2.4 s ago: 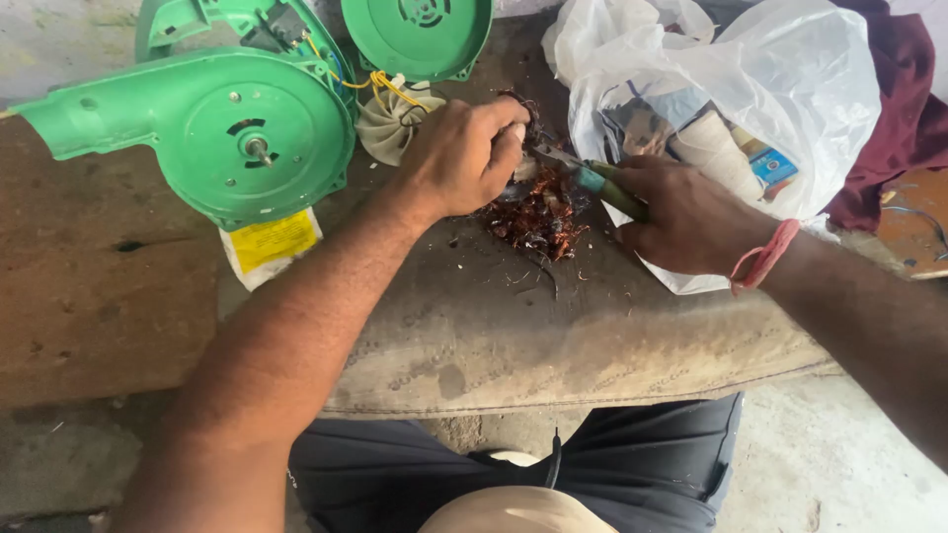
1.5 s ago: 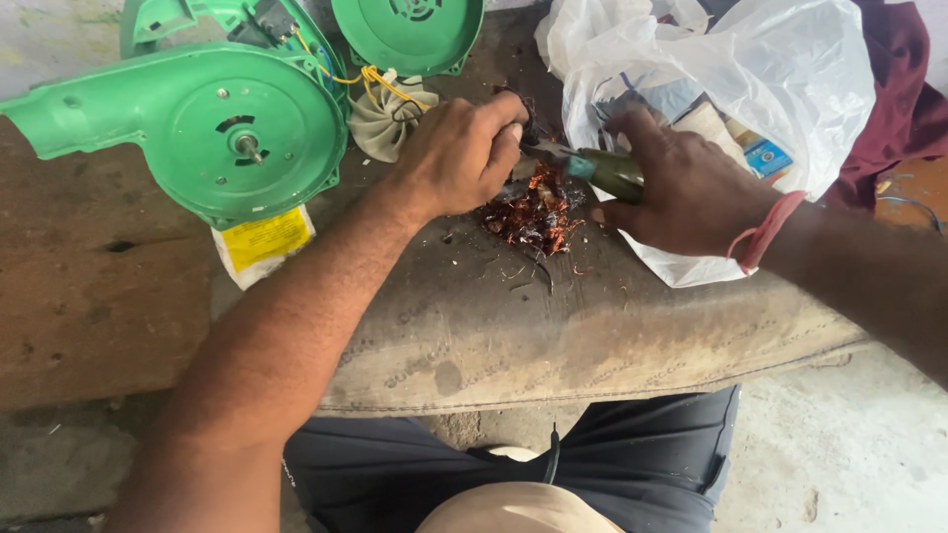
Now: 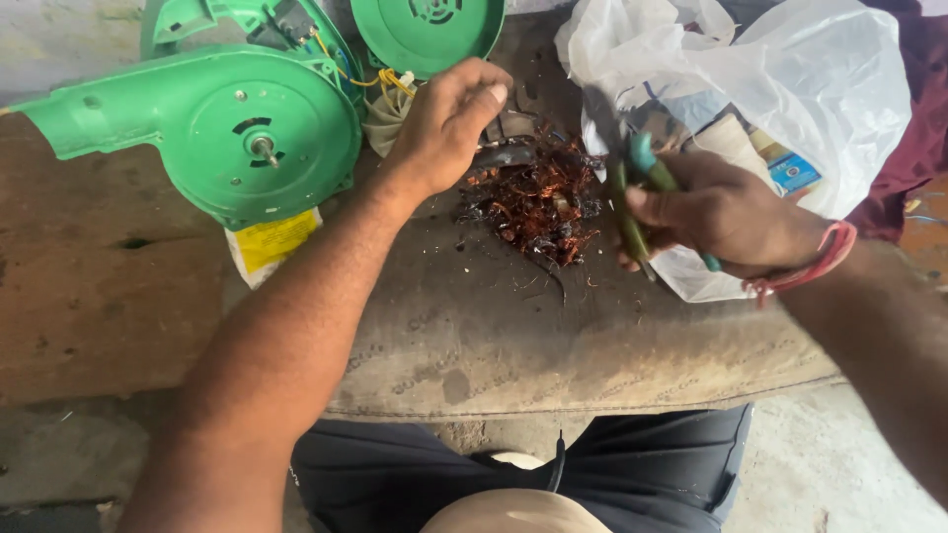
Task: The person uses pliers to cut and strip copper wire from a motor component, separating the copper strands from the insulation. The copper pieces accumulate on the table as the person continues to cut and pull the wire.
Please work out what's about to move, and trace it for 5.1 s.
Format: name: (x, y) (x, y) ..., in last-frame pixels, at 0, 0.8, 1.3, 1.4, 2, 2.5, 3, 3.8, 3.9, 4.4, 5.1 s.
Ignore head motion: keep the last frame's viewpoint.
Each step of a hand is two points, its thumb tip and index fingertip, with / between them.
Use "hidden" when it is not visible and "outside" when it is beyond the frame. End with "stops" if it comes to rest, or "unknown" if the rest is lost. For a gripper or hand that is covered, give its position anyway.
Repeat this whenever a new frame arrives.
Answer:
green-handled cutting pliers: (633, 170) (549, 71) (556, 66) (557, 67) (535, 90) (558, 78) (559, 79) (566, 71) stops
motor stator with copper windings: (501, 136) (499, 122) (496, 117) (494, 116) (482, 129) (495, 132) (504, 120) (491, 132) (492, 132) (495, 134) (505, 134)
left hand: (501, 91)/(509, 83) (514, 113)/(485, 57) (492, 137)/(476, 63) (487, 130)/(472, 81) (467, 114)/(484, 67) (486, 105)/(470, 83) (508, 158)/(501, 45) (499, 143)/(516, 53) (503, 144)/(523, 47) (518, 141)/(486, 101) (503, 91)/(489, 128)
right hand: (635, 193)/(627, 226) (526, 128)/(536, 83) (531, 112)/(544, 80) (532, 114)/(544, 75) (522, 143)/(523, 93) (525, 128)/(533, 83) (534, 132)/(532, 86) (544, 121)/(539, 83) (540, 123)/(537, 88) (542, 119)/(547, 99) (548, 120)/(551, 98)

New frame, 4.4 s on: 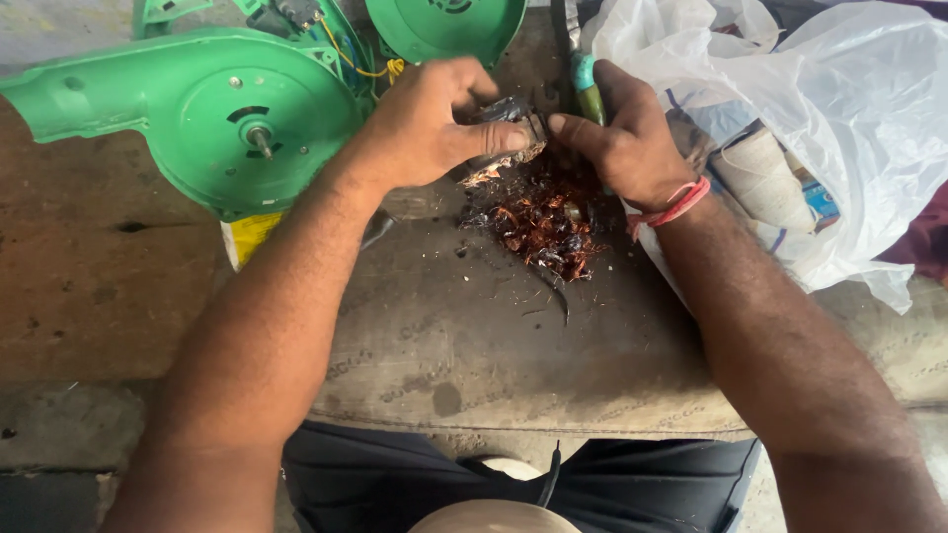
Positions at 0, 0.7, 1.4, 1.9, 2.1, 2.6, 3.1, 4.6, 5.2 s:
green-handled cutting pliers: (584, 74) (583, 69) (623, 157) (625, 171) (615, 173) (609, 168) (595, 154) (605, 173) (600, 214)
motor stator with copper windings: (502, 136) (513, 136) (527, 151) (529, 154) (532, 154) stops
left hand: (525, 145)/(495, 100) (512, 89)/(497, 128) (520, 132)/(507, 141) (523, 133)/(508, 149) (524, 133)/(509, 149) (529, 138)/(511, 157) (538, 138)/(527, 149) (547, 134)/(527, 156) (558, 131)/(515, 157)
right hand: (554, 121)/(561, 99) (560, 123)/(565, 98) (662, 184)/(650, 172) (710, 212)/(649, 175) (683, 217)/(612, 180) (696, 205)/(678, 205) (660, 167)/(686, 171) (684, 208)/(663, 202) (608, 271)/(609, 251)

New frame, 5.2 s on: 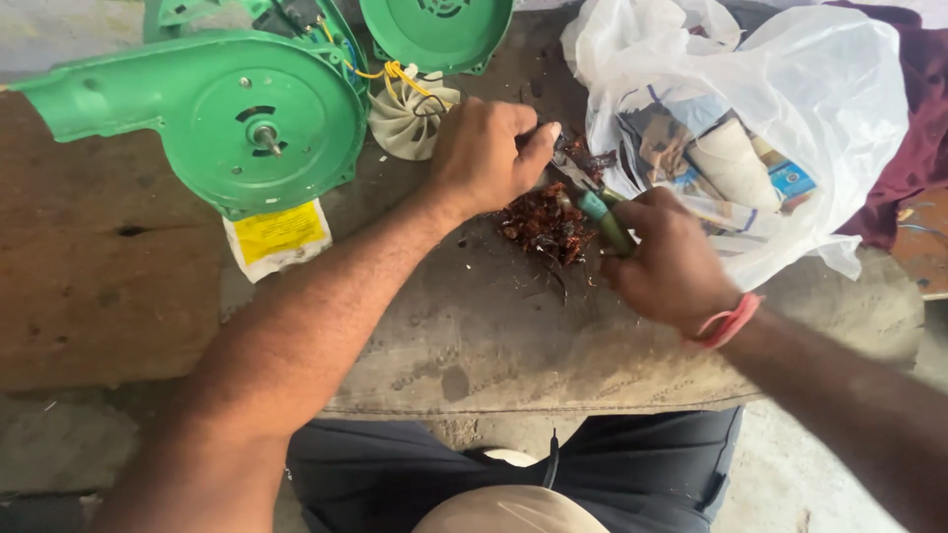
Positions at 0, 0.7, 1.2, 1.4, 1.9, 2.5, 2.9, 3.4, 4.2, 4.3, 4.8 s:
green-handled cutting pliers: (595, 204) (604, 169) (595, 199) (594, 195) (604, 172) (594, 184) (590, 193) (583, 130) (636, 161) (623, 179) (605, 165)
motor stator with copper windings: (538, 151) (541, 159) (540, 151) (538, 152) (541, 158) (528, 147) (527, 151) (517, 145) (506, 151) (509, 149) (514, 153)
left hand: (558, 127)/(517, 152) (549, 131)/(527, 156) (554, 120)/(516, 155) (552, 119)/(519, 153) (548, 132)/(528, 157) (540, 108)/(513, 143) (537, 122)/(507, 150) (536, 129)/(505, 148) (527, 145)/(488, 150) (520, 130)/(488, 145) (527, 122)/(494, 148)
right hand: (606, 257)/(605, 238) (677, 205)/(647, 187) (595, 245)/(605, 233) (595, 245)/(612, 225) (673, 211)/(640, 198) (591, 238)/(603, 247) (608, 224)/(576, 231) (635, 107)/(580, 150) (618, 227)/(625, 207) (618, 237)/(644, 221) (632, 207)/(627, 182)

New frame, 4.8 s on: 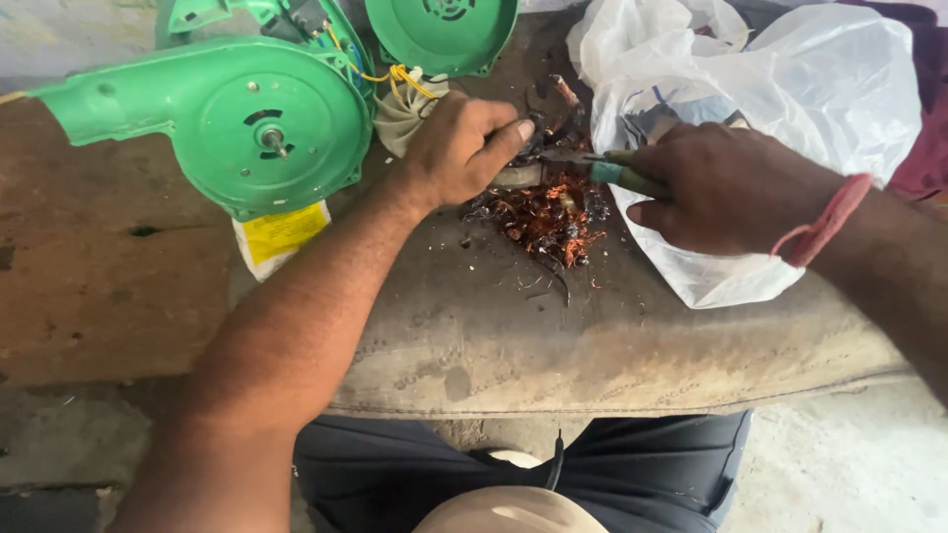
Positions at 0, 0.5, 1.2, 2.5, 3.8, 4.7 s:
green-handled cutting pliers: (607, 170) (596, 178) (597, 180) (595, 180) (587, 173) (595, 144)
left hand: (529, 127)/(497, 153) (534, 138)/(505, 162) (549, 134)/(504, 158) (545, 116)/(492, 150) (541, 97)/(497, 136) (541, 95)/(517, 128)
right hand: (634, 213)/(630, 187) (653, 229)/(615, 200) (620, 220)/(614, 209) (616, 221)/(614, 210) (591, 207)/(596, 174) (618, 181)/(621, 147)

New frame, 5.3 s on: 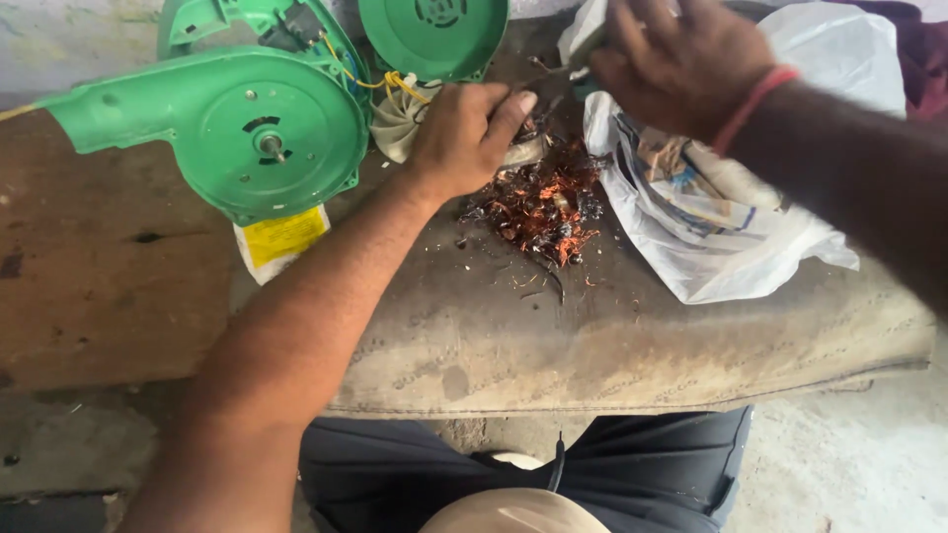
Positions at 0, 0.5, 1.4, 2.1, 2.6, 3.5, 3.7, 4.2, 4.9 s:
green-handled cutting pliers: (592, 65) (627, 173) hidden hidden hidden hidden hidden hidden hidden
motor stator with copper windings: (521, 139) (517, 149) (498, 159) (505, 163) (519, 152) (502, 164) (502, 164) (497, 156) (515, 154)
left hand: (529, 99)/(506, 131) (524, 102)/(500, 134) (518, 112)/(484, 148) (519, 141)/(456, 113) (505, 134)/(468, 111) (480, 200)/(497, 134) (479, 204)/(494, 145) (491, 166)/(486, 142) (508, 138)/(499, 128)
right hand: (617, 64)/(621, 45) (637, 211)/(657, 189) (506, 196)/(526, 57) (515, 196)/(540, 50) (506, 207)/(495, 120) (514, 205)/(492, 118) (517, 213)/(497, 116) (515, 211)/(533, 75) (511, 210)/(518, 84)

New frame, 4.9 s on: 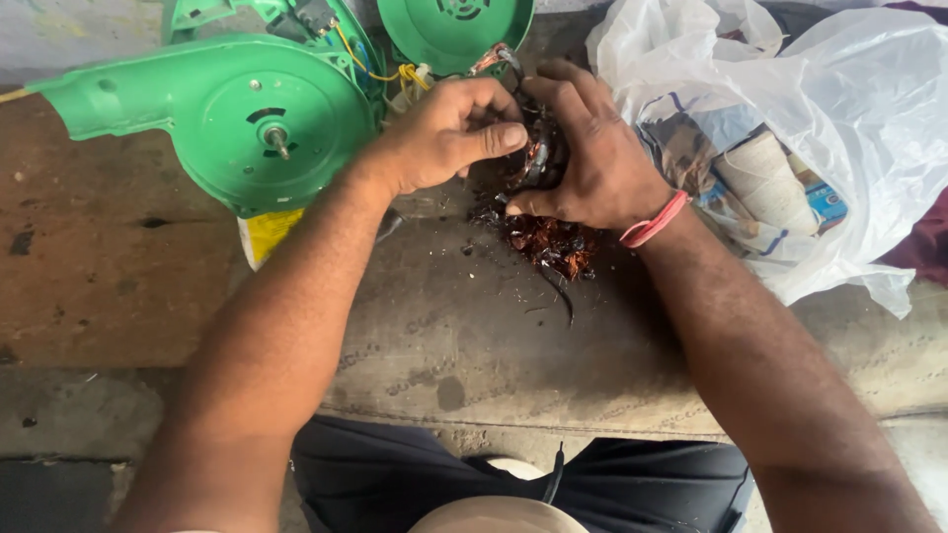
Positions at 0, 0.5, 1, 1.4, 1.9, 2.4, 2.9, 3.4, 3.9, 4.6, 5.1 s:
green-handled cutting pliers: hidden hidden hidden hidden hidden hidden (662, 223) (647, 192) (767, 91) (623, 170) (619, 171)
motor stator with copper windings: (526, 157) (521, 156) (525, 153) (524, 149) (552, 137) (555, 131) (539, 147) (537, 162) (529, 155) (536, 169) (537, 173)
left hand: (519, 140)/(512, 128) (530, 198)/(503, 152) (540, 194)/(487, 144) (527, 153)/(506, 106) (500, 136)/(466, 108) (539, 146)/(536, 35) (540, 155)/(524, 124) (544, 158)/(521, 158) (525, 141)/(513, 160) (538, 159)/(505, 172) (544, 166)/(520, 175)
right hand: (519, 214)/(532, 83) (514, 202)/(527, 84) (519, 196)/(533, 88) (518, 200)/(543, 84) (528, 193)/(564, 78) (538, 191)/(563, 83) (613, 140)/(641, 123) (665, 221)/(673, 197) (879, 201)/(769, 112) (688, 192)/(639, 162) (724, 200)/(638, 173)

